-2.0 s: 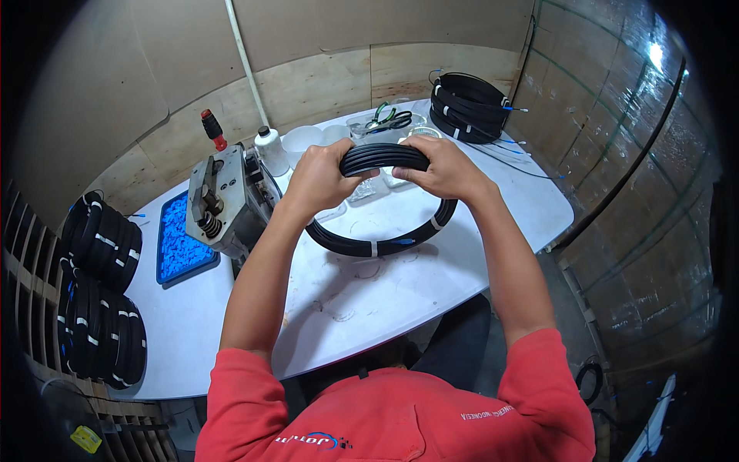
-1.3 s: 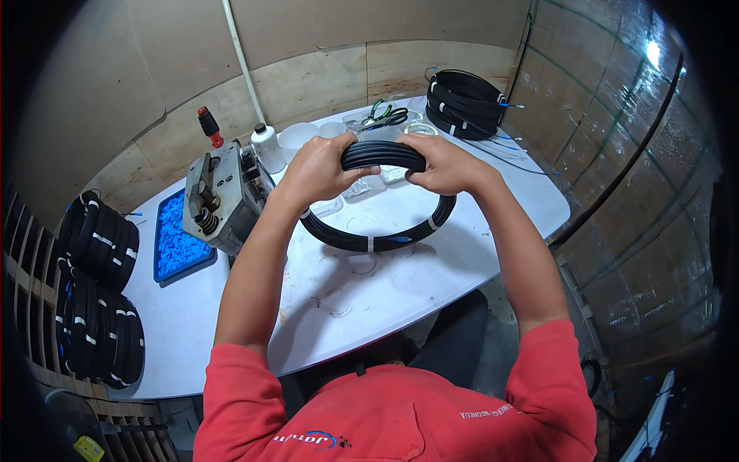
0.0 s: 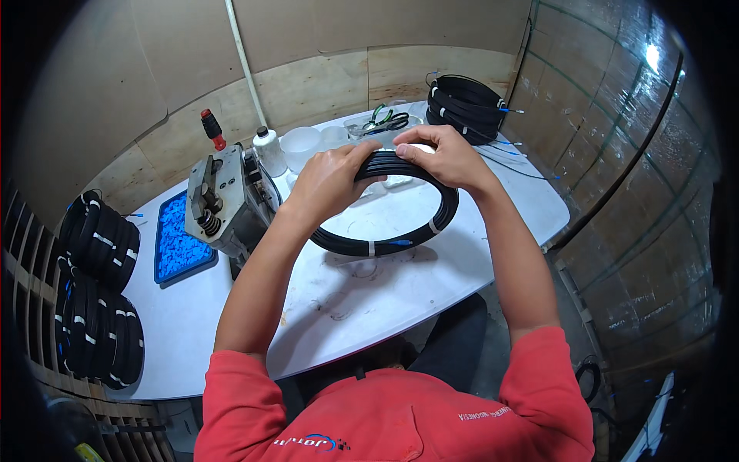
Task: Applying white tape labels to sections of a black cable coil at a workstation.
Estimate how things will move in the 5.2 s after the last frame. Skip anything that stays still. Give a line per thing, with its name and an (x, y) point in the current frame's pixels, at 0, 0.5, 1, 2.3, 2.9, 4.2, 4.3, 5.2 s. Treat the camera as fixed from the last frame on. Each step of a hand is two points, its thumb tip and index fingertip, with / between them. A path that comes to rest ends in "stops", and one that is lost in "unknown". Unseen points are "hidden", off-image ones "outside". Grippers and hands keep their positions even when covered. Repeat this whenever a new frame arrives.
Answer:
roll of white tape: (418, 149) (410, 148) (402, 147) (408, 133) (400, 125) (424, 127) (429, 125) (417, 150)
left hand: (379, 179)/(377, 150) (369, 175)/(376, 155) (372, 171)/(389, 141) (375, 179)/(387, 135) (375, 183)/(396, 137) (361, 172)/(363, 141) (359, 173)/(361, 147) (368, 176)/(386, 140)
right hand: (399, 151)/(397, 146) (402, 149)/(397, 140) (401, 145)/(394, 141) (413, 144)/(405, 117) (404, 140)/(398, 107) (432, 116)/(430, 105) (427, 108)/(426, 96) (401, 132)/(408, 132)

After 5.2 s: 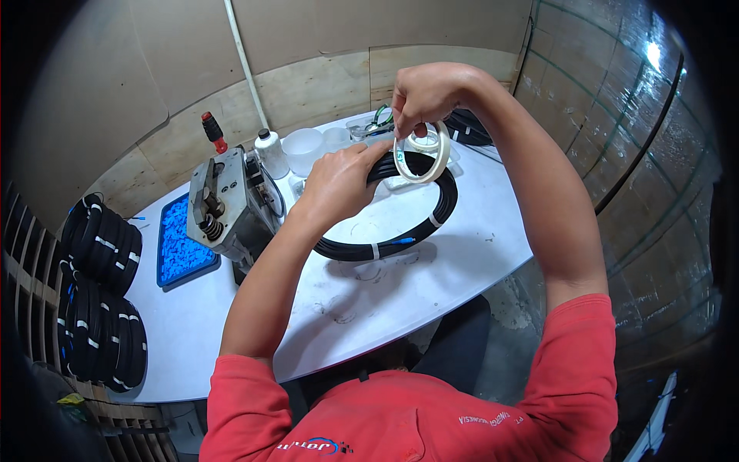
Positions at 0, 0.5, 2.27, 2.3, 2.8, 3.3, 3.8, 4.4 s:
roll of white tape: (420, 151) (423, 153) (385, 214) (387, 215) (400, 212) (404, 216) (402, 219) (387, 207)
left hand: (371, 178)/(389, 142) (374, 181)/(390, 131) (365, 176)/(358, 163) (366, 176)/(359, 163) (361, 176)/(359, 158) (372, 180)/(394, 133) (372, 179)/(395, 150) (369, 184)/(389, 153)
right hand: (405, 134)/(411, 134) (410, 134)/(415, 132) (383, 181)/(385, 184) (382, 181)/(383, 184) (401, 180)/(400, 188) (406, 171)/(404, 183) (403, 178)/(400, 186) (393, 188)/(392, 189)

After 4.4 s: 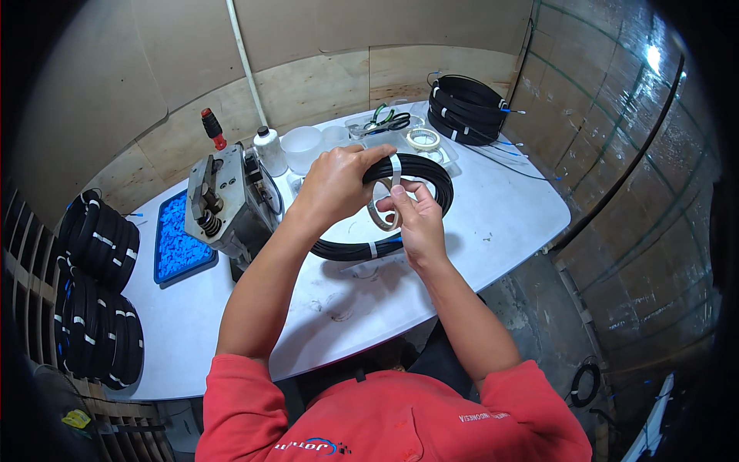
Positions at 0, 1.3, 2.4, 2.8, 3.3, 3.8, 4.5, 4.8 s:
roll of white tape: (386, 204) (387, 140) (394, 119) (392, 215) (395, 207) (404, 224) (400, 221) (392, 212)
left hand: (367, 182)/(389, 151) (369, 183)/(363, 166) (365, 171)/(359, 165) (368, 176)/(362, 166) (363, 173)/(357, 166) (362, 177)/(360, 166) (373, 176)/(365, 168) (360, 171)/(351, 163)
right hand: (392, 185)/(390, 187) (372, 143)/(366, 126) (382, 149)/(387, 89) (383, 273)/(405, 228) (393, 210)/(397, 200) (393, 183)/(386, 191) (393, 178)/(391, 196) (381, 173)/(386, 186)

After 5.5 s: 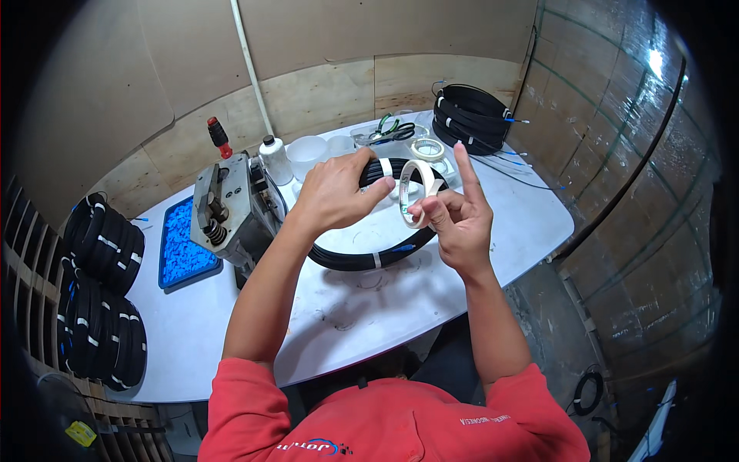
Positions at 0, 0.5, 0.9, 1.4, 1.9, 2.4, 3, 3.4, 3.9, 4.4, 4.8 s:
black cable coil with white tape bands: (375, 214) (376, 215) (376, 215) (386, 223) (395, 222) (398, 222) (377, 214) stops
roll of white tape: (417, 193) (403, 202) (409, 199) (455, 150) (429, 151) stops
left hand: (392, 186)/(366, 169) (393, 193)/(365, 168) (396, 188)/(363, 170) (372, 207)/(359, 192) (357, 226)/(361, 209) (363, 213)/(366, 204) (349, 192)/(338, 181) (345, 183)/(331, 180) (339, 181)/(326, 176) (345, 182)/(331, 176) (347, 185)/(333, 178)
right hand: (426, 200)/(449, 150) (420, 179)/(427, 148) (425, 188)/(434, 152) (461, 159)/(459, 151) (426, 165)/(425, 160) (421, 161)/(417, 158) (396, 187)/(400, 171) (398, 186)/(402, 170) (406, 253)/(429, 212) (406, 250)/(426, 213) (412, 233)/(444, 201)

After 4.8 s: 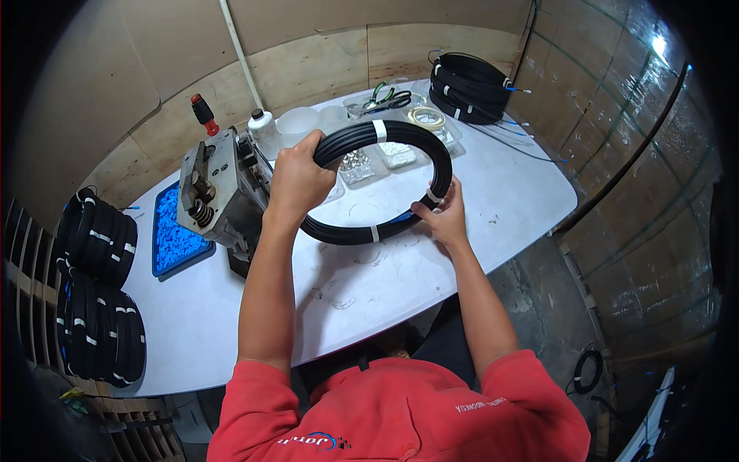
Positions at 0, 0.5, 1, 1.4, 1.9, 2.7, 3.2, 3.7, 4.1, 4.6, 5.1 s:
left hand: (339, 155)/(323, 149) (344, 154)/(343, 145) (324, 175)/(317, 178) (317, 175)/(313, 179) (315, 183)/(314, 189) (321, 190)/(316, 197) (320, 191)/(315, 197) (310, 186)/(319, 184) (321, 194)/(318, 199) (321, 198)/(321, 206) (319, 199)/(321, 209)
right hand: (410, 204)/(442, 171) (401, 157)/(400, 138) (420, 152)/(424, 141) (414, 158)/(422, 143) (417, 176)/(418, 158) (421, 172)/(421, 164) (421, 174)/(421, 161) (428, 162)/(423, 143) (429, 136)/(415, 134) (451, 181)/(430, 181) (447, 182)/(431, 183)

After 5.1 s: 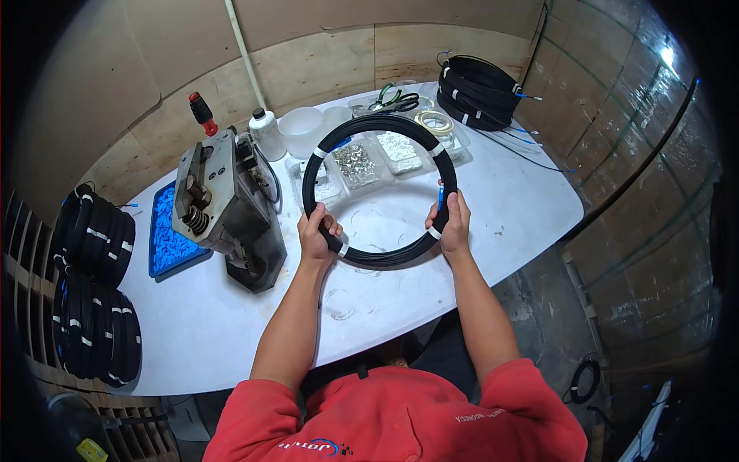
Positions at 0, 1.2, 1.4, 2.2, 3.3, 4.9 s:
black cable coil with white tape bands: (380, 189) (381, 190) (382, 191) (386, 192) (385, 200) (385, 204)

